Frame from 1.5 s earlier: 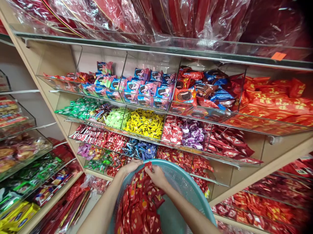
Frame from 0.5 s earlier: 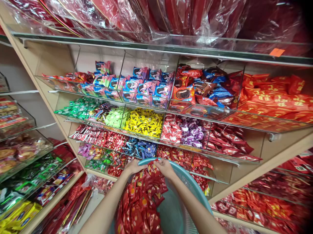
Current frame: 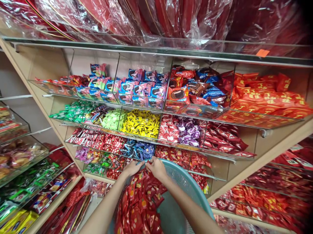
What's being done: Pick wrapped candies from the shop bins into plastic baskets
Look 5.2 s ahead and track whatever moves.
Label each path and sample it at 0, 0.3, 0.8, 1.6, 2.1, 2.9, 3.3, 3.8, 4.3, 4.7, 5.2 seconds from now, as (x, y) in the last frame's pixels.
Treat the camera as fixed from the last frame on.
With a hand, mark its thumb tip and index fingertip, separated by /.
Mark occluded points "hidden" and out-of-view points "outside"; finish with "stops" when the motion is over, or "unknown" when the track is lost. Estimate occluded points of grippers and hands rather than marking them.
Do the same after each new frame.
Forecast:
teal plastic basket: (162, 203) (160, 201) (161, 198) (162, 193) (161, 195) (163, 201) (161, 203) stops
pile of red and gold candy packets: (139, 203) (139, 200) (140, 197) (141, 193) (141, 195) (140, 201) stops
handful of red candy packets: hidden hidden hidden hidden hidden (177, 156) (171, 171) (169, 182) stops
right hand: (147, 163)/(151, 164) (165, 152)/(164, 152) (172, 159)/(171, 152) (171, 154)/(169, 148) (168, 159)/(168, 155) (178, 160)/(177, 153) (174, 176)/(173, 170) (172, 189)/(170, 179) (171, 183)/(173, 179) (167, 180)/(171, 178) (168, 179)/(173, 178)

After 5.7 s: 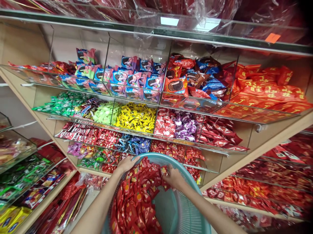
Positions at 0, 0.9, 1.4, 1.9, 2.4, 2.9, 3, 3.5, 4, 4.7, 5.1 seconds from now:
teal plastic basket: (156, 198) (157, 191) (150, 181) (155, 186) (155, 187) (154, 189) (154, 189) (154, 189) (155, 190) (156, 193) (156, 195)
pile of red and gold candy packets: (135, 197) (137, 190) (140, 181) (137, 185) (138, 187) (138, 189) (138, 189) (138, 189) (137, 189) (136, 193) (136, 194)
right hand: (164, 175)/(166, 170) (165, 146)/(166, 144) unknown

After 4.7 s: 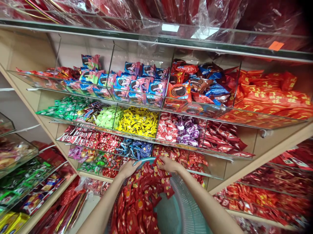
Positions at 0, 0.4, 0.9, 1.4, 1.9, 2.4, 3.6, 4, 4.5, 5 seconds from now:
handful of red candy packets: (159, 162) (162, 158) (163, 163) (168, 169) (165, 174) (165, 175) hidden hidden hidden hidden
right hand: (158, 167)/(157, 162) (161, 159)/(160, 153) (158, 164)/(160, 163) (166, 170)/(165, 166) (167, 178)/(166, 173) (167, 179)/(167, 174) unknown

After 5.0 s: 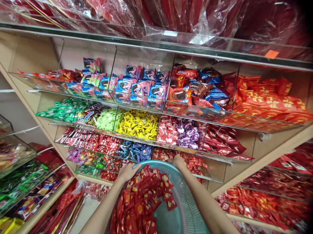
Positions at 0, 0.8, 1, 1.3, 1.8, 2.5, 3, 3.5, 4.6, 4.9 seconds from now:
pile of red and gold candy packets: (138, 201) (138, 202) (138, 202) (138, 202) (138, 206) (137, 206) (138, 207) (139, 205) stops
handful of red candy packets: hidden hidden hidden (167, 156) (174, 162) (164, 172) (155, 169) hidden hidden hidden
right hand: (168, 160)/(174, 161) (168, 164)/(166, 159) (167, 163)/(165, 159) (166, 160)/(168, 154) (171, 166)/(176, 167) (162, 174)/(168, 175) (152, 169)/(160, 167) (172, 155)/(176, 153) (170, 160)/(174, 151) (170, 154)/(173, 153)

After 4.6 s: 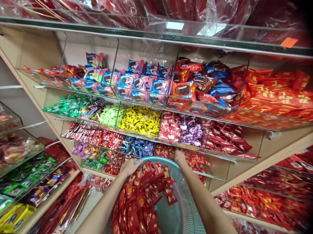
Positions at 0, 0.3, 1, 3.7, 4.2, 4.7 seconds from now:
handful of red candy packets: hidden (172, 153) (170, 163) (147, 161) hidden hidden
left hand: (143, 160)/(138, 165) (143, 159)/(138, 165) (143, 160)/(138, 166) (138, 156)/(139, 161) stops
right hand: (171, 156)/(176, 147) (172, 150)/(175, 149) (168, 159)/(170, 157) (144, 159)/(145, 161) (139, 161)/(140, 158) (167, 154)/(167, 150)

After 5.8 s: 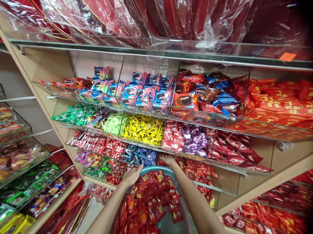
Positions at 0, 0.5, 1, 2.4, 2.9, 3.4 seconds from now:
teal plastic basket: (157, 205) (158, 205) (157, 207) (163, 219) stops
pile of red and gold candy packets: (146, 204) (145, 204) (144, 205) (142, 215) stops
handful of red candy packets: hidden hidden hidden (188, 189) (183, 191) (182, 191)

